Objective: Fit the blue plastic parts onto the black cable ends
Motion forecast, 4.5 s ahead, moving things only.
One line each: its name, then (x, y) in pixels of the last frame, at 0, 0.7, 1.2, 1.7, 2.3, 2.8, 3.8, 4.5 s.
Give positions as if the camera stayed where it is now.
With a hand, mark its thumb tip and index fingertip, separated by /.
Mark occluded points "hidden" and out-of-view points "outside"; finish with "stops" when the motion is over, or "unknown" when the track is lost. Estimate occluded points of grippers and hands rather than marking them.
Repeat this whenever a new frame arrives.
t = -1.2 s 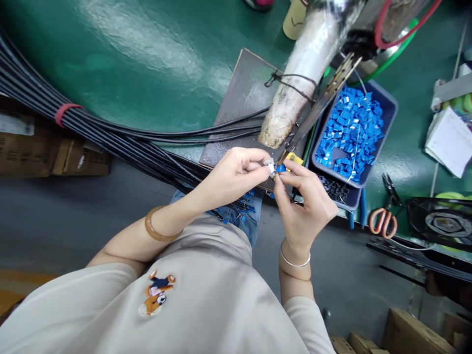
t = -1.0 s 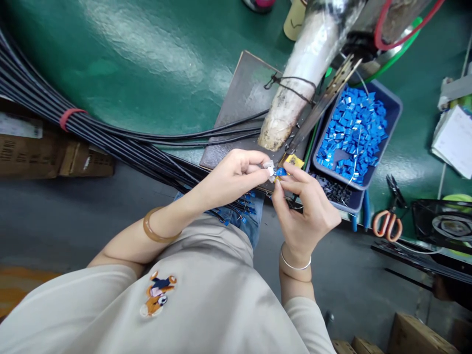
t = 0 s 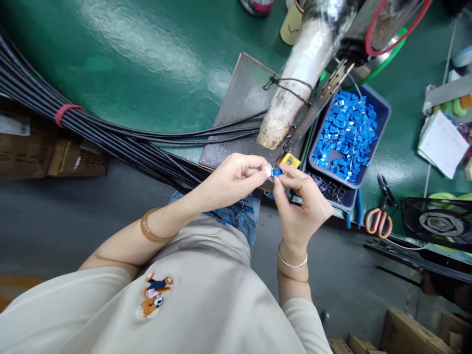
black cable: (252, 172) (253, 169) (242, 216) hidden hidden hidden hidden hidden
blue plastic connector part: (277, 172) (278, 171) (262, 227) hidden hidden hidden hidden hidden
black cable: (232, 139) (232, 139) (232, 139) (240, 153) (235, 178) (252, 187) (241, 187) (252, 214)
left hand: (272, 173)/(265, 187) (275, 170)/(268, 184) (259, 222)/(256, 226) (245, 154)/(245, 156) (263, 184)/(258, 185) (265, 186)/(261, 192) (257, 186)/(253, 185) (243, 219)/(246, 232)
right hand: (278, 182)/(277, 185) (276, 181)/(277, 184) (327, 216)/(331, 214) (293, 235)/(289, 220) (273, 185)/(268, 183) (274, 185)/(272, 184) (261, 191)/(258, 187) (317, 179)/(316, 178)

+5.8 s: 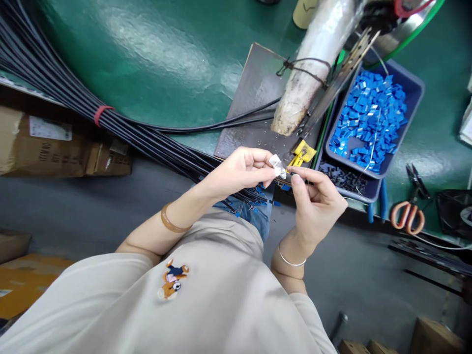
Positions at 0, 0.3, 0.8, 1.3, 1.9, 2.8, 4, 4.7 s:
black cable: (262, 171) (259, 171) (259, 171) (260, 179) (258, 173) (256, 175) (258, 171) (245, 159)
small black plastic part: (288, 174) (284, 173) (283, 176) (277, 182) (283, 179) (277, 181) hidden hidden
left hand: (281, 175)/(276, 179) (281, 176)/(275, 178) (281, 177)/(276, 177) (269, 186)/(272, 172) (281, 181)/(275, 182) (274, 184)/(267, 185) (280, 181)/(271, 182) (263, 161)/(257, 161)
right hand: (295, 175)/(293, 171) (290, 175)/(289, 170) (286, 176)/(285, 172) (280, 182)/(282, 187) (295, 177)/(295, 176) (279, 181)/(277, 181) (296, 209)/(301, 209) (361, 153)/(361, 157)

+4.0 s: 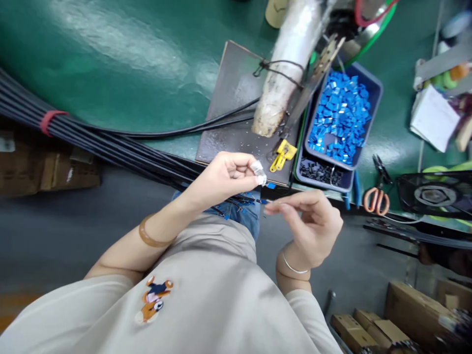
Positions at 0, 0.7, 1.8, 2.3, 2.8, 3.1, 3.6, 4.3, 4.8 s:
black cable: (243, 174) (230, 162) (248, 169) (248, 172) (247, 168) (247, 164) (250, 162) (252, 157) (252, 155)
blue plastic connector part: hidden (333, 147) (284, 183) (284, 171) (276, 167) (271, 163) (273, 160) (275, 157) (276, 156)
left hand: (266, 182)/(258, 184) (248, 163)/(242, 164) (268, 174)/(260, 177) (268, 178)/(259, 179) (269, 172)/(259, 177) (266, 168)/(262, 174) (268, 167)/(262, 172) (271, 161)/(266, 165) (269, 160)/(267, 165)
right hand: (284, 208)/(288, 208) (337, 148)/(337, 152) (290, 188)/(292, 190) (289, 181)/(290, 184) (284, 177)/(287, 180) (278, 177)/(279, 181) (279, 177)/(279, 180) (280, 171)/(283, 176) (280, 169)/(282, 175)

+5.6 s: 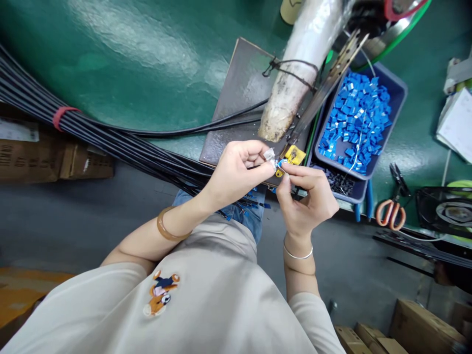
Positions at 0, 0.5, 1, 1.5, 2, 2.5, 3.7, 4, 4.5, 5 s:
black cable: (257, 163) (256, 162) (256, 163) (257, 161) (255, 165) (256, 163) (247, 175) (244, 179) (246, 183) (247, 183)
blue plastic connector part: (282, 163) (283, 162) (282, 164) (283, 163) (279, 166) (282, 163) (275, 179) (272, 184) (277, 181) (278, 182)
left hand: (274, 168)/(268, 172) (276, 167)/(272, 170) (275, 169)/(267, 172) (275, 166)/(270, 170) (274, 170)/(267, 173) (274, 169)/(269, 170) (274, 178)/(264, 179) (269, 183)/(262, 184) (267, 187)/(263, 187) (268, 186)/(261, 187)
right hand: (284, 177)/(285, 183) (284, 176)/(285, 182) (283, 178)/(284, 185) (285, 177)/(286, 185) (282, 179)/(283, 187) (283, 176)/(284, 182) (279, 181)/(281, 182) (277, 184)/(280, 185) (278, 189)/(274, 186) (278, 188)/(272, 186)

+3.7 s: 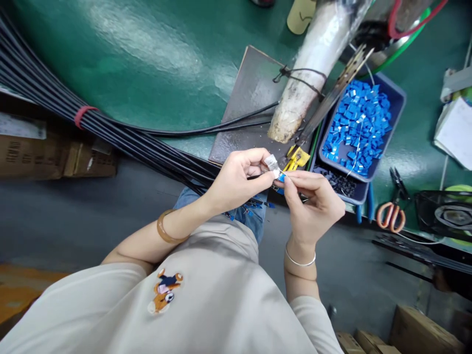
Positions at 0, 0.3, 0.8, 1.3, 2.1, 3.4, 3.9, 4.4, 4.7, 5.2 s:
black cable: (256, 174) (253, 177) (254, 181) (255, 182) (256, 181) (261, 170) stops
blue plastic connector part: (282, 178) (279, 183) (284, 181) (284, 181) (285, 180) (286, 166) stops
left hand: (282, 177)/(272, 178) (277, 182)/(270, 182) (275, 186)/(271, 186) (275, 185)/(269, 186) (278, 184)/(275, 184) (278, 167)/(276, 170) stops
right hand: (285, 180)/(288, 181) (284, 183)/(287, 184) (284, 188)/(281, 185) (284, 187)/(279, 185) (292, 181)/(294, 182) (286, 176)/(288, 178) (287, 178)/(287, 182) (288, 177)/(288, 181) (288, 175)/(288, 178) (285, 178)/(286, 183)

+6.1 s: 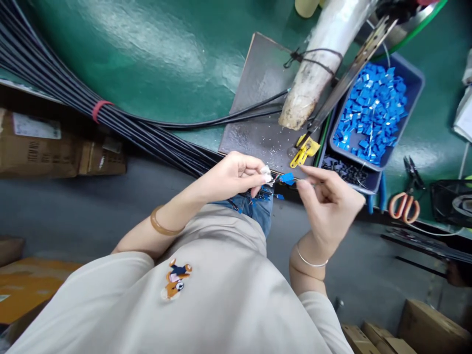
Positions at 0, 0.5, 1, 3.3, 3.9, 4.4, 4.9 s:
black cable: (254, 177) (264, 172) (270, 172) (265, 172) (261, 173) (263, 182) (262, 173)
blue plastic connector part: (288, 179) (300, 164) (293, 166) (291, 166) (296, 174) (300, 181) (293, 166)
left hand: (275, 180)/(262, 189) (283, 173)/(280, 175) (283, 172)/(279, 177) (281, 176)/(272, 177) (281, 176)/(279, 179) (283, 184)/(279, 190) (281, 175)/(279, 179)
right hand: (302, 179)/(303, 172) (310, 171)/(307, 175) (293, 171)/(291, 174) (308, 194)/(308, 185) (284, 194)/(281, 192) (286, 199)/(282, 200) (296, 186)/(294, 174)

